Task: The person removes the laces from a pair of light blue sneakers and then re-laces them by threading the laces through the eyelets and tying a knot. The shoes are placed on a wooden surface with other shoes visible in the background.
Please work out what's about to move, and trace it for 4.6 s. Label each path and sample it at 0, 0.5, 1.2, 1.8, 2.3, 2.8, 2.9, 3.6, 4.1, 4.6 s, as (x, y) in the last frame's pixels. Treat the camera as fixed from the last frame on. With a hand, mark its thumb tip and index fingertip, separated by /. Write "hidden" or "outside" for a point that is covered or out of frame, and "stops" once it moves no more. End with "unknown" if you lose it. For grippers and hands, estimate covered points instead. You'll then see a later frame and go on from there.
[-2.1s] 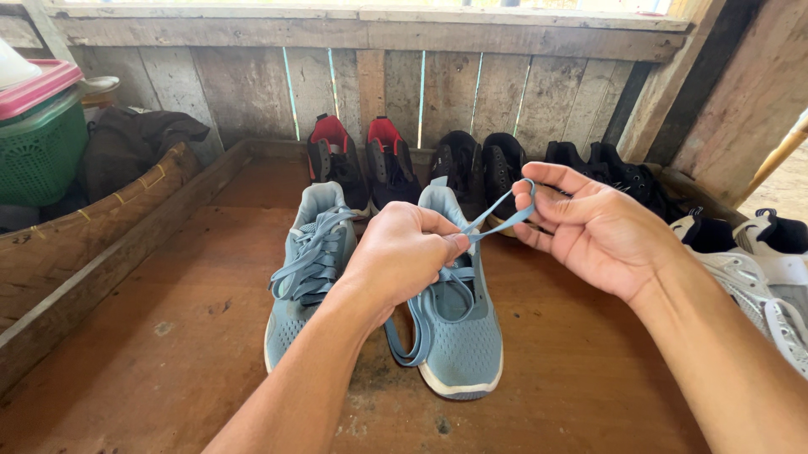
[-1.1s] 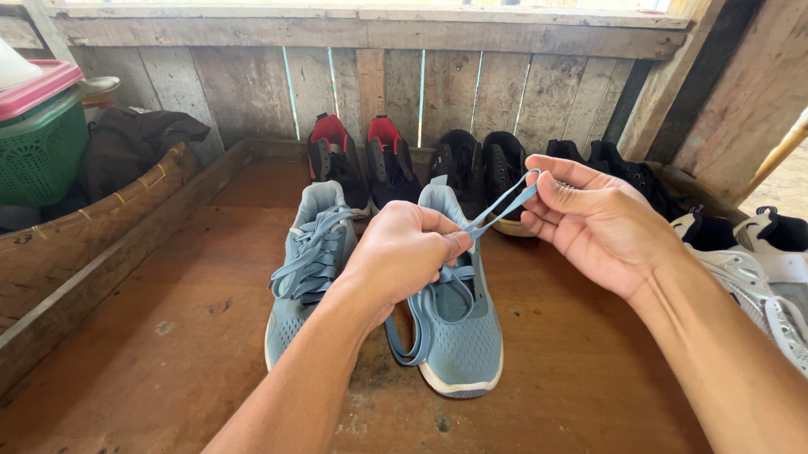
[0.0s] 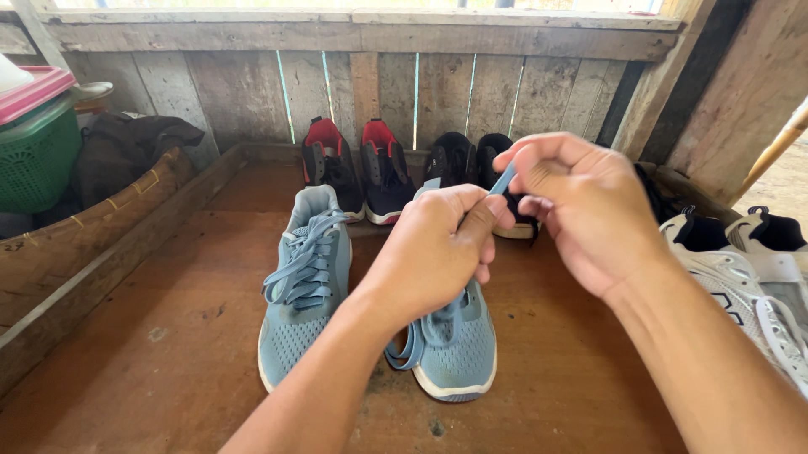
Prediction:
light blue flat shoelace: (500, 187) (514, 203) (472, 275) (479, 192) (493, 245) (498, 219) (502, 219) (490, 276) (510, 213) (511, 204)
left hand: (500, 200)/(506, 229) (483, 227)/(481, 254) (502, 181)/(505, 218) (458, 185)/(463, 227) (482, 205)/(481, 248) (466, 225)/(464, 264) (460, 226)/(460, 262) (511, 218)/(494, 228) (498, 228)/(500, 261) (462, 224)/(461, 243)
right hand: (520, 158)/(512, 160) (657, 115)/(652, 111) (496, 167)/(486, 162) (567, 166)/(562, 166) (493, 188)/(468, 229) (538, 201)/(542, 221) (555, 199)/(562, 224) (507, 204)/(505, 225) (531, 193)/(531, 206) (572, 177)/(568, 184)

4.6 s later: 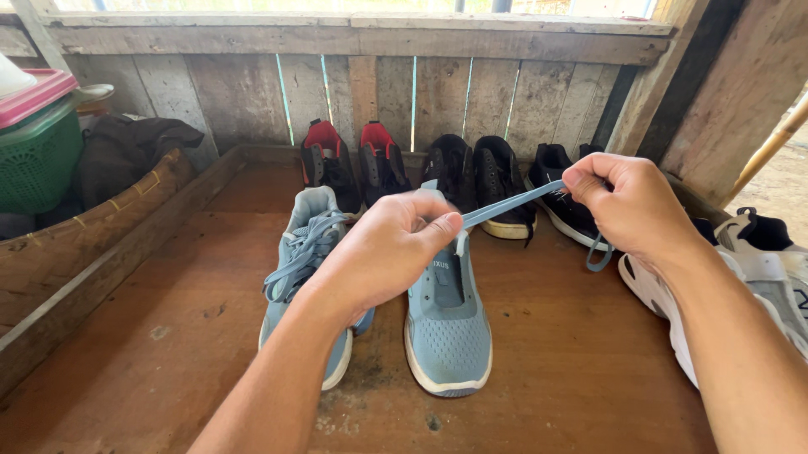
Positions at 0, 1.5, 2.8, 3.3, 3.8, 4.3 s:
light blue flat shoelace: (508, 204) (535, 268) (521, 280) (509, 311) (514, 302) (523, 315)
left hand: (459, 223)/(458, 242) (470, 243)/(472, 269) (439, 241)/(435, 254) (454, 245)/(450, 262) (446, 241)/(442, 252) (446, 260)/(445, 244)
right hand: (567, 177)/(563, 184) (511, 215)/(513, 235) (520, 245)/(527, 249) (455, 256)/(450, 251) (472, 253)/(464, 249) (466, 263)/(452, 260)

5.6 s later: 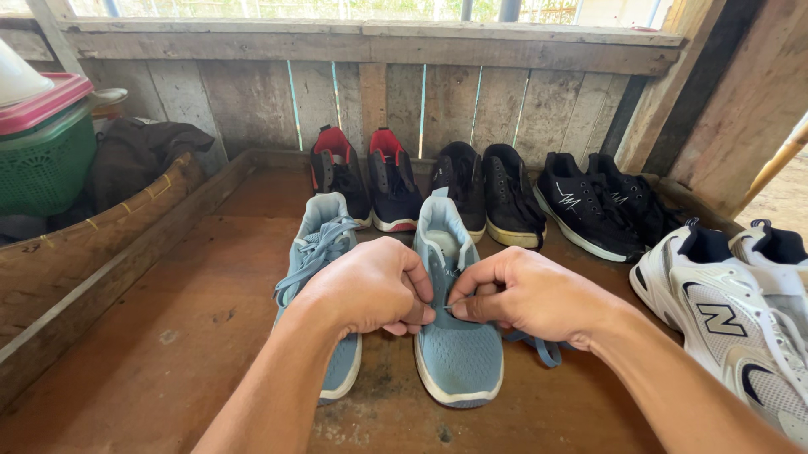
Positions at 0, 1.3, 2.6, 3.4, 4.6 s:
light blue flat shoelace: (535, 343) (530, 348) (523, 327) (520, 333) (564, 343)
left hand: (418, 318)/(424, 305) (417, 309)/(426, 308) (430, 307)/(429, 296) (438, 304)/(431, 304) (425, 310)/(421, 316)
right hand: (458, 316)/(456, 320) (448, 313)/(447, 319) (470, 288)/(459, 272) (455, 302)/(446, 297) (473, 310)/(501, 322)

